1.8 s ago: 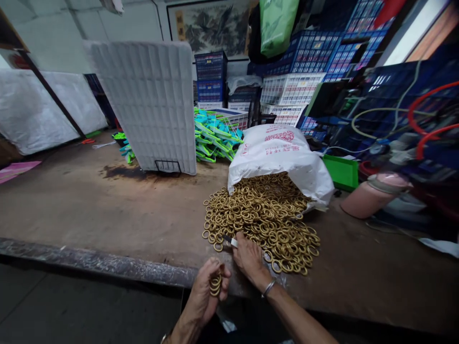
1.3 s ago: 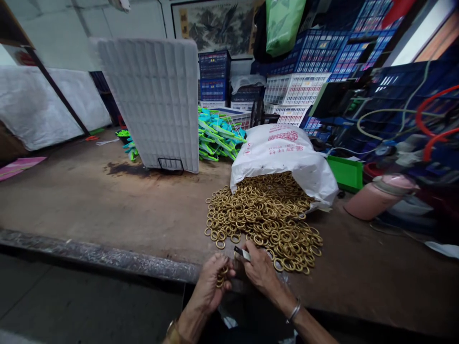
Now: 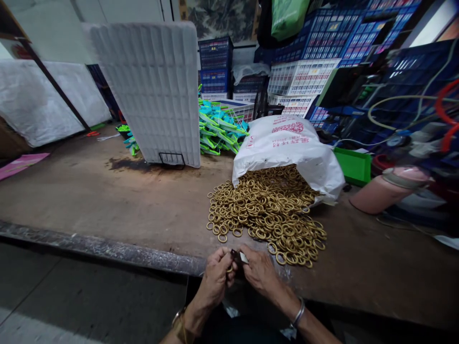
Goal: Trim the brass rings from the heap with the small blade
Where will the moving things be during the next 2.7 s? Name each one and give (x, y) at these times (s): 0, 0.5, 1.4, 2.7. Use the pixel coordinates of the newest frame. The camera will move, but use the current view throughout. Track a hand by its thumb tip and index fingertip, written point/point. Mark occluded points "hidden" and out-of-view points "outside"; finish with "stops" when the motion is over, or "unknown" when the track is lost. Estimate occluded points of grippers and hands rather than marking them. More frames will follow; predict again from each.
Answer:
small blade with white-wrapped handle: (240, 256) (242, 236) (253, 240) (239, 257)
bunch of brass rings: (230, 272) (225, 273) (225, 262) (229, 272)
left hand: (233, 251)/(232, 259) (228, 252)/(231, 261) (236, 255)/(237, 251) (233, 252)/(231, 261)
right hand: (248, 263)/(239, 260) (249, 241)/(246, 237) (244, 247)/(244, 245) (248, 266)/(239, 261)

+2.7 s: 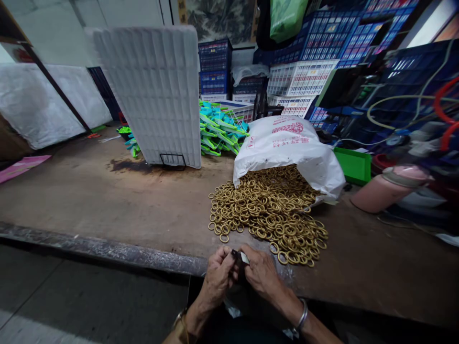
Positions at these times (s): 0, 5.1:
small blade with white-wrapped handle: (241, 257) (260, 250)
bunch of brass rings: (232, 272) (173, 342)
left hand: (235, 252)/(233, 261) (181, 306)/(187, 328)
right hand: (250, 266)/(240, 261) (268, 253)/(259, 246)

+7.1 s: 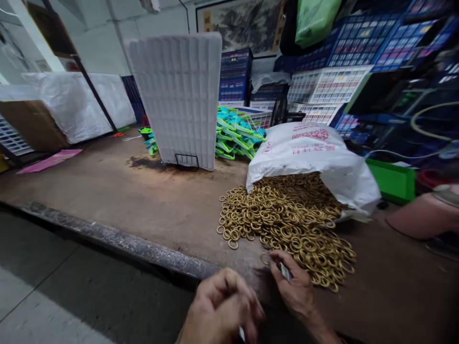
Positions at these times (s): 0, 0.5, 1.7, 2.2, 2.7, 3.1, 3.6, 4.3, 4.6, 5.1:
small blade with white-wrapped handle: (284, 270) (265, 280) (264, 269) (251, 278) (247, 279) (246, 279) (239, 247) (257, 254) (263, 259) (263, 265)
bunch of brass rings: (265, 259) (248, 277) (248, 273) (250, 270) (248, 270) (244, 271) (237, 285) hidden hidden hidden
brass ring: hidden hidden hidden hidden hidden hidden hidden (246, 259) (252, 269) (250, 268)
right hand: (273, 264)/(270, 256) (254, 276)/(249, 270) (249, 266)/(249, 271) (260, 285)/(249, 282) (260, 287)/(246, 281) (260, 286)/(246, 279) (246, 251)/(242, 247) (256, 258)/(253, 259) (254, 267)/(255, 270) (251, 265)/(253, 274)

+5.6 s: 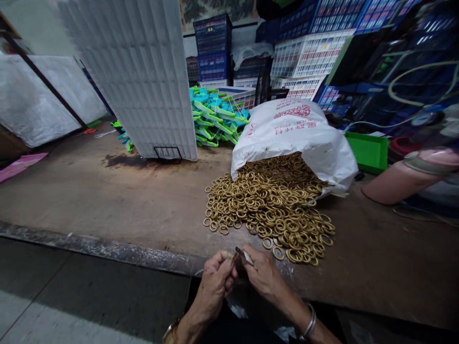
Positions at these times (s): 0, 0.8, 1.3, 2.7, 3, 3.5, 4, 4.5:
small blade with white-wrapped handle: (245, 255) (230, 231) (231, 238) (231, 259) (232, 253) (215, 228) (230, 232) (233, 245)
bunch of brass rings: hidden (219, 285) (211, 270) (219, 269) (220, 263) (203, 281) (203, 270) (201, 265)
brass ring: hidden hidden hidden hidden hidden hidden (218, 234) (217, 249)
left hand: (231, 257)/(234, 268) (222, 258)/(227, 271) (214, 249)/(216, 256) (221, 253)/(220, 263) (223, 260)/(222, 274) (206, 256)/(210, 261) (206, 250)/(207, 249) (216, 252)/(216, 261)
right hand: (246, 259)/(242, 265) (236, 235)/(235, 233) (239, 241)/(233, 238) (240, 265)/(232, 265) (240, 259)/(233, 256) (222, 233)/(219, 223) (221, 232)/(221, 237) (219, 246)/(222, 251)

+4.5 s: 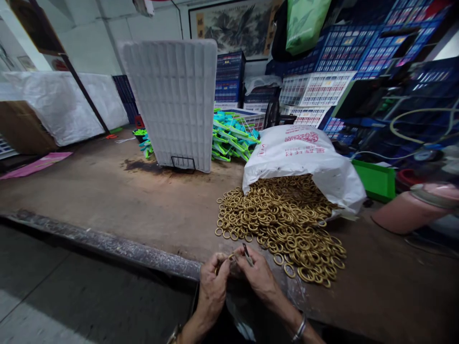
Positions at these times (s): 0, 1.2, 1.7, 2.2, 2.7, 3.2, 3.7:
small blade with white-wrapped handle: (247, 255) (248, 254) (231, 237) (241, 248) (256, 258) stops
bunch of brass rings: (217, 270) (247, 286) (220, 288) (222, 282) (230, 279) (230, 281) (237, 282)
left hand: (233, 259)/(232, 269) (246, 279)/(244, 293) (223, 266)/(226, 267) (226, 261)/(226, 267) (243, 273)/(248, 267) (244, 271)/(247, 278) (241, 268)/(239, 279)
right hand: (234, 254)/(236, 261) (259, 265)/(251, 258) (239, 242)/(236, 235) (248, 252)/(243, 248) (245, 270)/(248, 275) (248, 262)/(249, 278) (249, 262)/(248, 274)

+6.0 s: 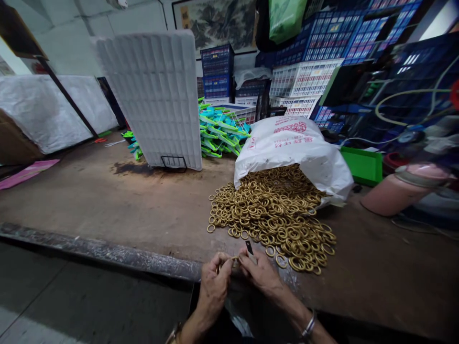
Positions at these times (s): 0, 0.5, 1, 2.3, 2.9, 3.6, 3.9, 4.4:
small blade with white-wrapped handle: (250, 252) (250, 254) (242, 265) (239, 239) (249, 258) (248, 257) (245, 265) (244, 268)
bunch of brass rings: (219, 269) (232, 282) (234, 276) (218, 276) (224, 276) (230, 286) (230, 286) (234, 286)
left hand: (234, 260)/(233, 270) (237, 261)/(239, 274) (237, 260)/(236, 272) (219, 254)/(220, 262) (230, 254)/(231, 255) (234, 262)/(236, 276) stops
right hand: (238, 254)/(242, 265) (239, 255)/(240, 264) (252, 274)/(242, 269) (246, 246)/(239, 242) (237, 253)/(241, 264) (239, 254)/(241, 265) (250, 270)/(241, 269) (255, 280)/(242, 269)

